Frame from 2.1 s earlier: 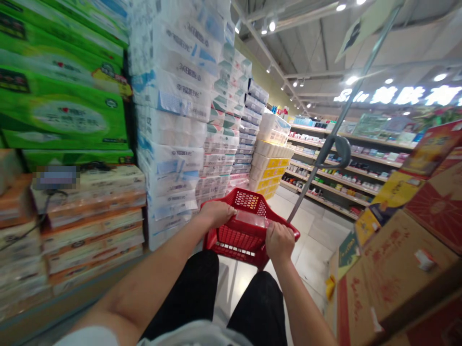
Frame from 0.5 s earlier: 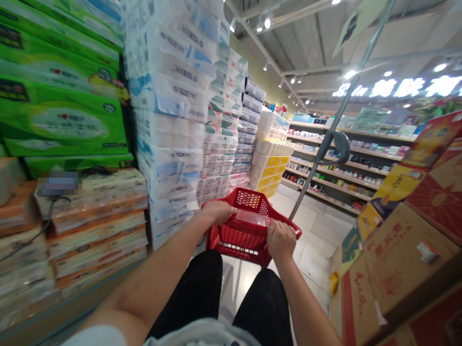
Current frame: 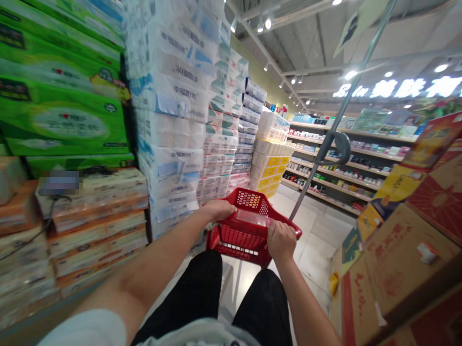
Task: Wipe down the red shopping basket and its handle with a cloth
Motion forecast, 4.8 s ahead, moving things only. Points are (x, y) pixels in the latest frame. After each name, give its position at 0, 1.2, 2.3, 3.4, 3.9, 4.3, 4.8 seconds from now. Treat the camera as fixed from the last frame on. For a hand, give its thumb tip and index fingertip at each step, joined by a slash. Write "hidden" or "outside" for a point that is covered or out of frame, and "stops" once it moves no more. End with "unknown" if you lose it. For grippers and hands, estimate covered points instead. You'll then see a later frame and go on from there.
small whitish patterned cloth: hidden (234, 217) (233, 206) (251, 202) (258, 221) (255, 225) (256, 217)
right hand: (273, 222)/(271, 226) (273, 223)/(271, 227) (271, 221)/(269, 226) (252, 217)/(254, 202) (262, 211)/(259, 212) (252, 219)/(258, 209) (259, 213)/(261, 216)

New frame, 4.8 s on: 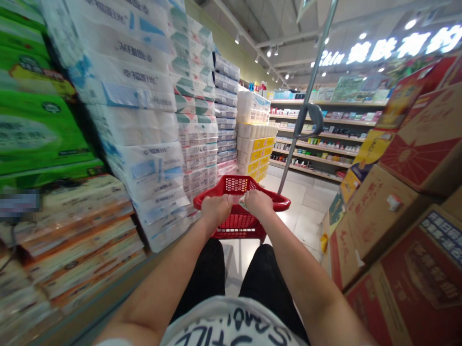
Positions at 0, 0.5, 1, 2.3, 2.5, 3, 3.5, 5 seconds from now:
small whitish patterned cloth: (243, 201) (245, 202) (246, 203) (247, 203) (249, 204) (258, 201) hidden hidden

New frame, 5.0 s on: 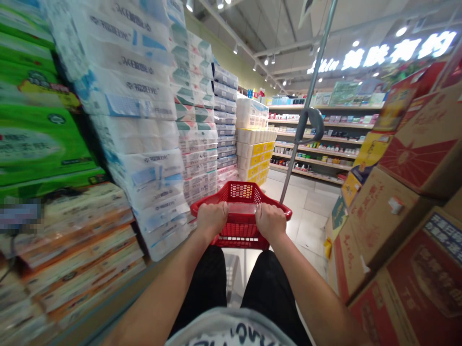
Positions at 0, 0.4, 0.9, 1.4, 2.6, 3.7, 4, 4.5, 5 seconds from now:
right hand: (259, 205)/(260, 209) (260, 204)/(262, 211) (259, 204)/(262, 213) (262, 206)/(263, 210) (270, 209)/(271, 214) (275, 207)/(276, 215) (274, 209)/(275, 215) (271, 207)/(273, 215) unknown

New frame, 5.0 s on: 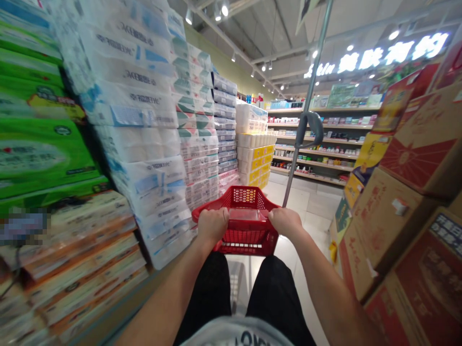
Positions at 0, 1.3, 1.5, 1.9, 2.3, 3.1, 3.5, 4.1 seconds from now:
small whitish patterned cloth: hidden hidden hidden hidden hidden (246, 217) (241, 207) (228, 219)
left hand: (224, 215)/(224, 217) (226, 215)/(224, 217) (226, 214)/(225, 217) (226, 215)/(225, 217) (226, 215)/(225, 217) (227, 214)/(226, 216) (230, 212)/(228, 215) (222, 214)/(232, 206)

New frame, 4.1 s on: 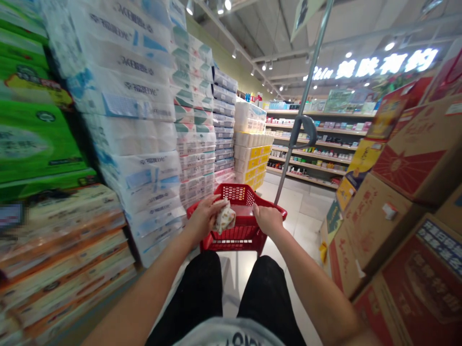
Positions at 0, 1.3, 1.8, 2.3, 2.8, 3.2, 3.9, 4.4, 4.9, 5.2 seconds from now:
small whitish patterned cloth: (224, 218) hidden (187, 222) (189, 224) hidden hidden hidden hidden hidden hidden
left hand: (219, 213)/(229, 205) (224, 211)/(220, 214) (222, 210)/(217, 214) (222, 211)/(218, 215) (223, 215)/(220, 217) (222, 215)/(219, 218) (220, 213)/(215, 219) (221, 212)/(213, 221) (221, 214)/(217, 216) (223, 217)/(221, 213)

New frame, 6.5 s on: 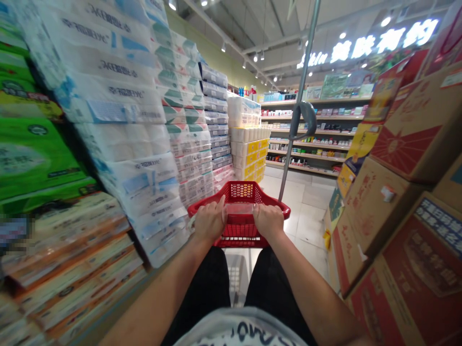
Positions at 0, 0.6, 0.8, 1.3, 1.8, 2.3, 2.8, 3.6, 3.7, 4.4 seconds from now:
small whitish patterned cloth: (192, 222) (229, 204) (239, 202) (230, 210) (230, 208) (231, 204) (230, 207) (242, 203) (242, 203) (252, 203)
left hand: (225, 209)/(224, 199) (220, 194)/(225, 185) (229, 193)/(241, 184) (213, 209)/(212, 216) stops
right hand: (257, 205)/(259, 212) (247, 211)/(245, 198) (240, 210)/(240, 190) (229, 213)/(230, 205) (230, 208)/(230, 205) (231, 206)/(231, 201) (233, 208)/(232, 202) (243, 204)/(244, 198) (244, 206)/(245, 199) (257, 203)/(258, 206)

